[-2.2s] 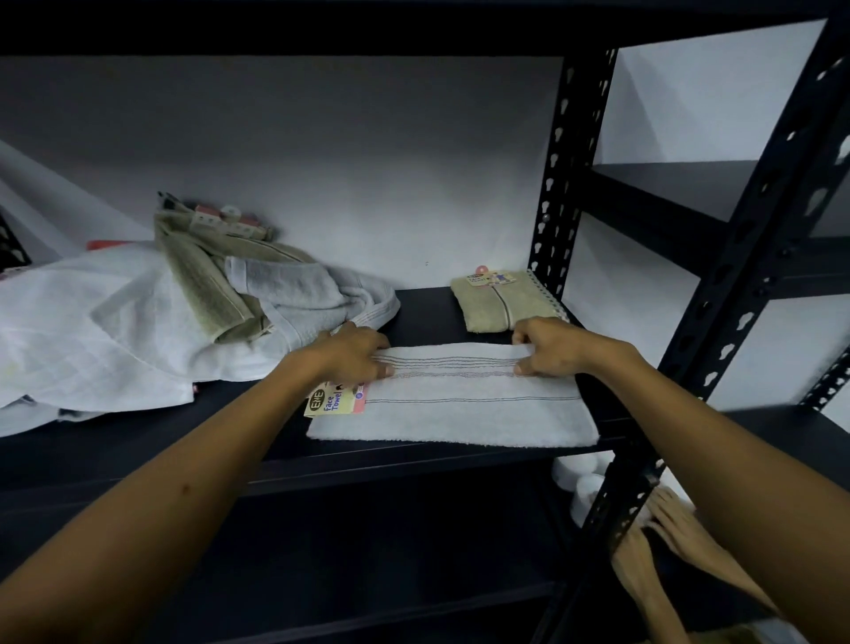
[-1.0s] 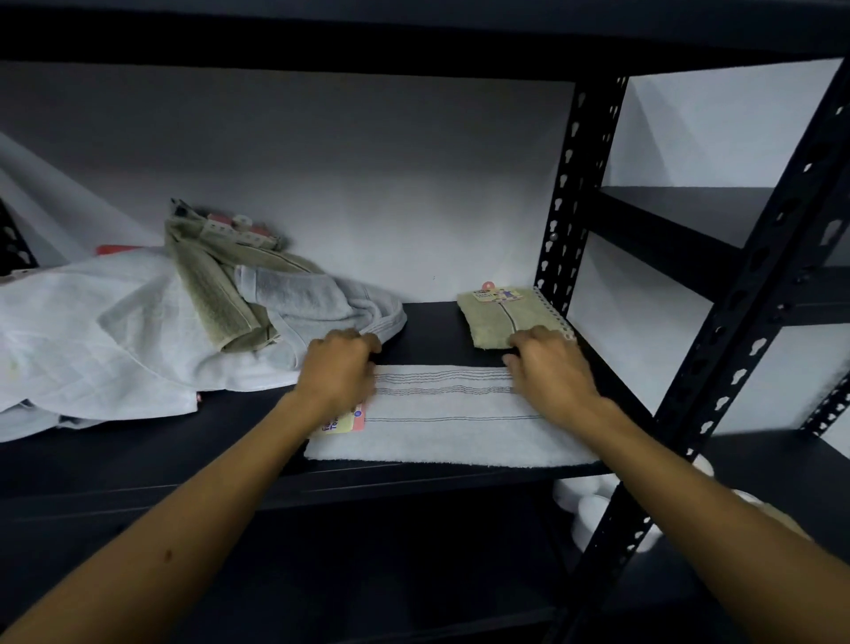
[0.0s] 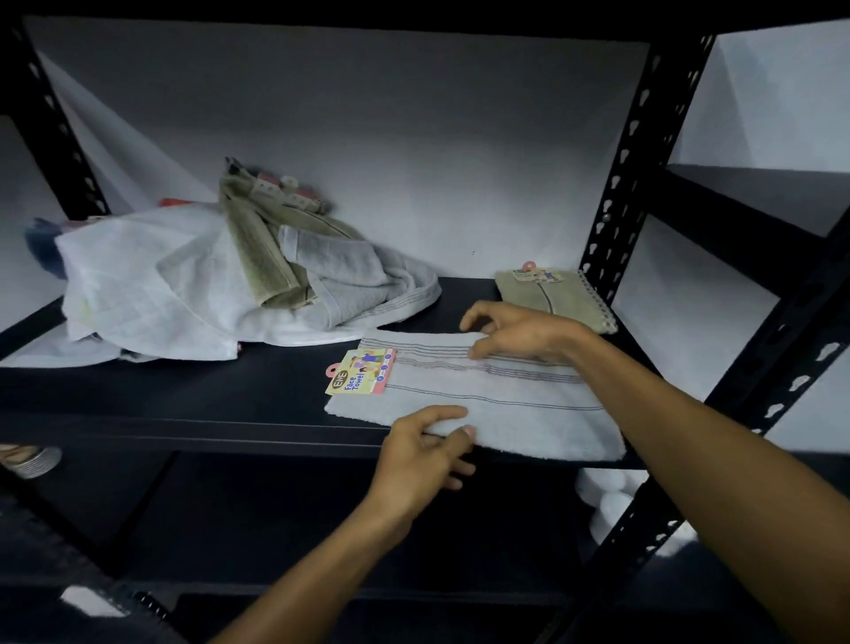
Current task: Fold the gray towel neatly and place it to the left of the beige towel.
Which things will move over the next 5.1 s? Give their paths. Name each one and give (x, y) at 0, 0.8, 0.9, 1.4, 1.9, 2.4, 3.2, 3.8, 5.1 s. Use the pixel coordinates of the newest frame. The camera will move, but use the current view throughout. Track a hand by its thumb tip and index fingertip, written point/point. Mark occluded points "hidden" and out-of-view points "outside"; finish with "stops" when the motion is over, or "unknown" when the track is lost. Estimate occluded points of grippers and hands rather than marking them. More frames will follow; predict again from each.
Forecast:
gray striped face towel: (475, 396) (473, 334) (468, 326) (447, 308) (455, 279) (468, 385) (469, 377) (469, 383) (451, 393)
left hand: (473, 429)/(472, 411) (406, 278)/(401, 246) (399, 260)/(405, 235) (422, 245)/(433, 221) (418, 219)/(414, 198) (412, 435)/(435, 399) (412, 353)/(431, 342) (463, 346)/(461, 334) (430, 370)/(411, 343)
right hand: (466, 357)/(460, 334) (514, 285)/(515, 273) (506, 275)/(514, 272) (506, 246)/(512, 254) (519, 228)/(527, 212) (549, 404)/(539, 371) (479, 419)/(472, 376) (502, 352)/(502, 347) (498, 385)/(514, 375)

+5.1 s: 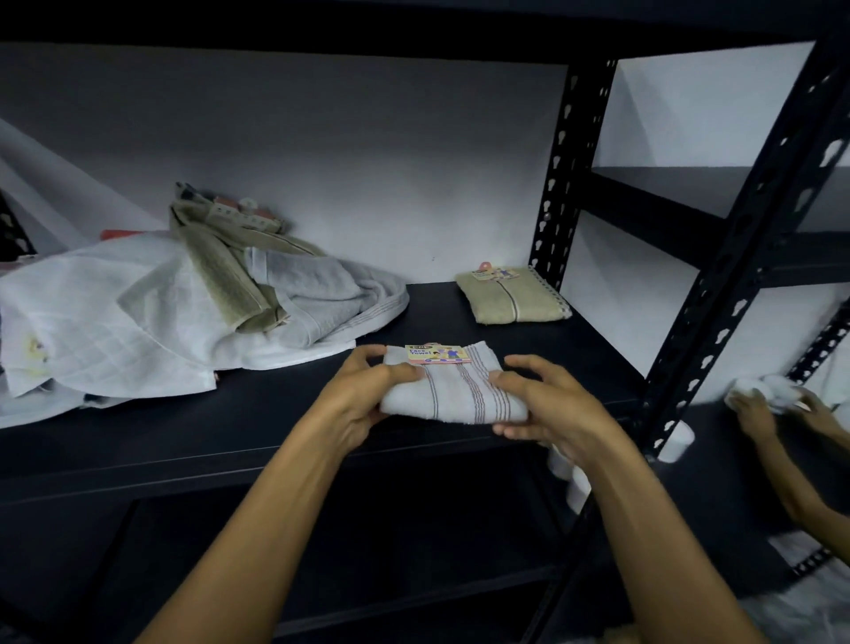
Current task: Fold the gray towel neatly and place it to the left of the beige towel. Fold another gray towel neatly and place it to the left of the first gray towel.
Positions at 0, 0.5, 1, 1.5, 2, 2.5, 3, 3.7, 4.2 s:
gray striped face towel: (452, 385) (430, 331) (449, 262) (417, 300) (428, 302) (431, 298) (418, 297) stops
gray striped face towel: (321, 292) (321, 292) (321, 292) (321, 292) (321, 292) (321, 292) (308, 272) (319, 298) (334, 350)
left hand: (423, 370)/(398, 348) (400, 330)/(400, 287) (424, 260)/(417, 234) (396, 294)/(391, 274) (414, 296)/(397, 278) (410, 293)/(392, 277) (356, 288)/(355, 287) (320, 321)/(290, 292) (289, 351)/(281, 334)
right hand: (488, 374)/(497, 363) (469, 320)/(465, 311) (469, 250)/(458, 231) (438, 288)/(428, 272) (446, 291)/(441, 276) (455, 287)/(464, 300) (404, 282)/(398, 273) (355, 290)/(345, 288) (382, 350)/(390, 336)

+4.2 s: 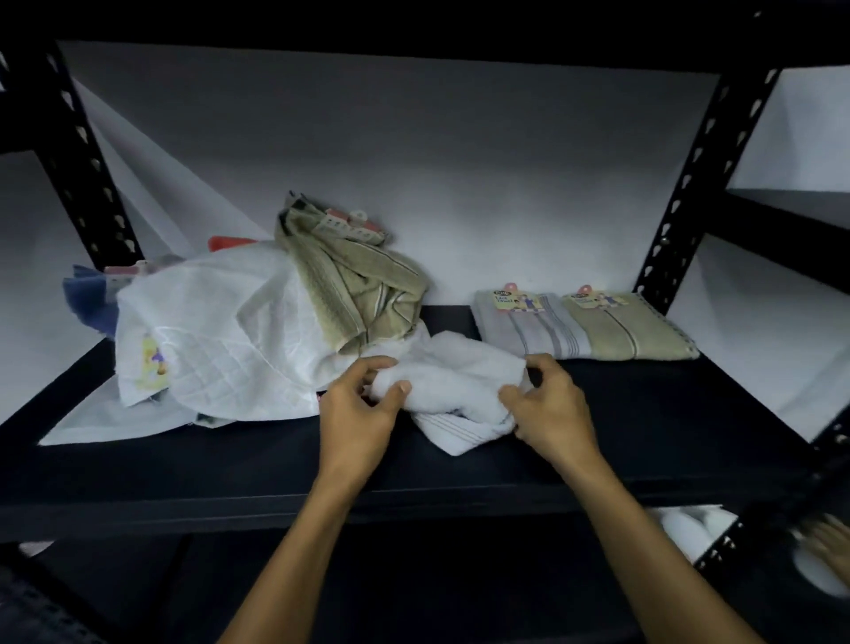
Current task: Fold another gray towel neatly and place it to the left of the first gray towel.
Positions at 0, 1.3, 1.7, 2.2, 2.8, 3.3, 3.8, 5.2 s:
gray striped face towel: (456, 385) (501, 522) (428, 547) (454, 557) (341, 475) (414, 468) (513, 465) (581, 412)
left hand: (406, 382)/(398, 362) (359, 463)/(400, 442) (387, 450)/(385, 466) (400, 416)/(394, 458) (353, 352)/(365, 343) (414, 324)/(424, 309) (509, 347)/(521, 331) (508, 454)/(488, 424)
right hand: (502, 387)/(510, 370) (411, 524)/(470, 505) (426, 454)/(473, 444) (415, 369)/(410, 389) (401, 373)/(389, 367) (473, 357)/(464, 313) (560, 347)/(551, 336) (680, 446)/(655, 426)

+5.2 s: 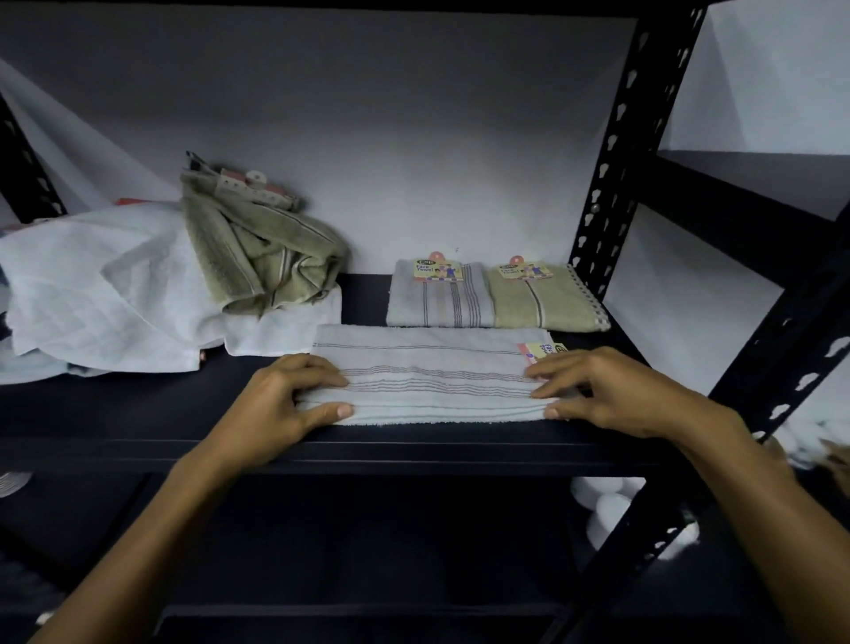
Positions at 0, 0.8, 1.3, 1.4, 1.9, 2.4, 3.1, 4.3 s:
gray striped face towel: (438, 374) (436, 372) (435, 374) (436, 374) (436, 376) (433, 382) (443, 378) (349, 482)
left hand: (351, 412)/(349, 384) (325, 374)/(333, 369) (319, 408)/(324, 392) (320, 399)/(325, 395) (309, 384)/(310, 377) (311, 425)/(315, 410) (398, 376)/(406, 354) (300, 515)/(317, 486)
right hand: (543, 414)/(526, 394) (556, 405)/(548, 401) (563, 410)/(552, 402) (561, 405)/(558, 404) (565, 405)/(562, 403) (570, 410)/(562, 407) (427, 420)/(431, 382) (404, 495)/(385, 469)

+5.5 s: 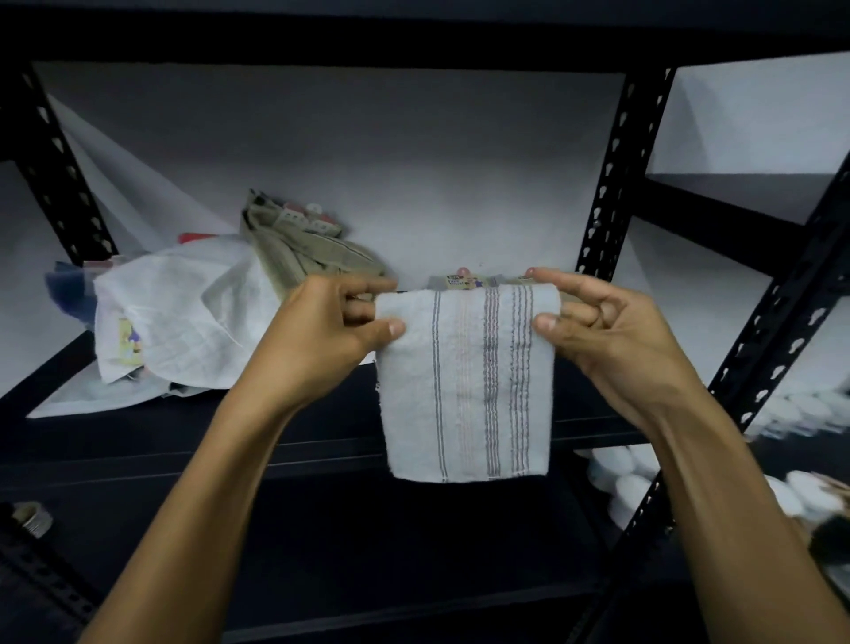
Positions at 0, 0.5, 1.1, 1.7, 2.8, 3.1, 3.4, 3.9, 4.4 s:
gray striped face towel: (466, 382) (442, 351) (422, 356) (438, 413) (440, 395) (475, 309) (480, 281) (471, 295) (471, 292)
left hand: (402, 323)/(401, 288) (392, 282)/(387, 300) (380, 381)/(380, 364) (402, 441)/(376, 453) (394, 402)/(391, 348) (443, 318)/(437, 277) (457, 284)/(448, 255) (461, 299)/(448, 277) (449, 292)/(430, 278)
right hand: (541, 322)/(531, 278) (499, 295)/(494, 289) (482, 370)/(469, 346) (491, 440)/(486, 412) (482, 400)/(475, 350) (509, 314)/(503, 275) (504, 280)/(500, 255) (498, 290)/(499, 272) (501, 285)/(501, 273)

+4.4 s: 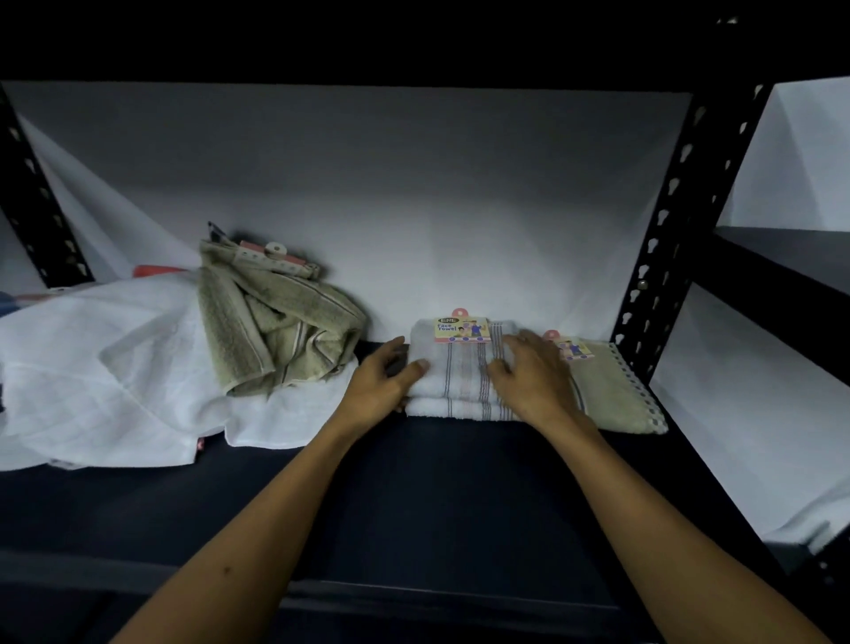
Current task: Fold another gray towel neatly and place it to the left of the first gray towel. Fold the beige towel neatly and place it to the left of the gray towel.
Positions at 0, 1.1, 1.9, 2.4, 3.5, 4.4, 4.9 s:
beige face towel: (276, 319) (284, 323) (312, 398) (376, 496) (410, 471) (400, 487) (442, 531)
left hand: (426, 362)/(410, 339) (235, 246)/(249, 238) (313, 301)/(347, 311) (387, 377)/(376, 359) (248, 422)/(243, 405) (260, 482)/(276, 455) (296, 531)/(315, 465)
right hand: (496, 359)/(503, 340) (285, 268)/(282, 273) (335, 309)/(335, 296) (482, 396)/(471, 349) (586, 445)/(572, 415) (450, 507)/(459, 477) (490, 519)/(469, 497)

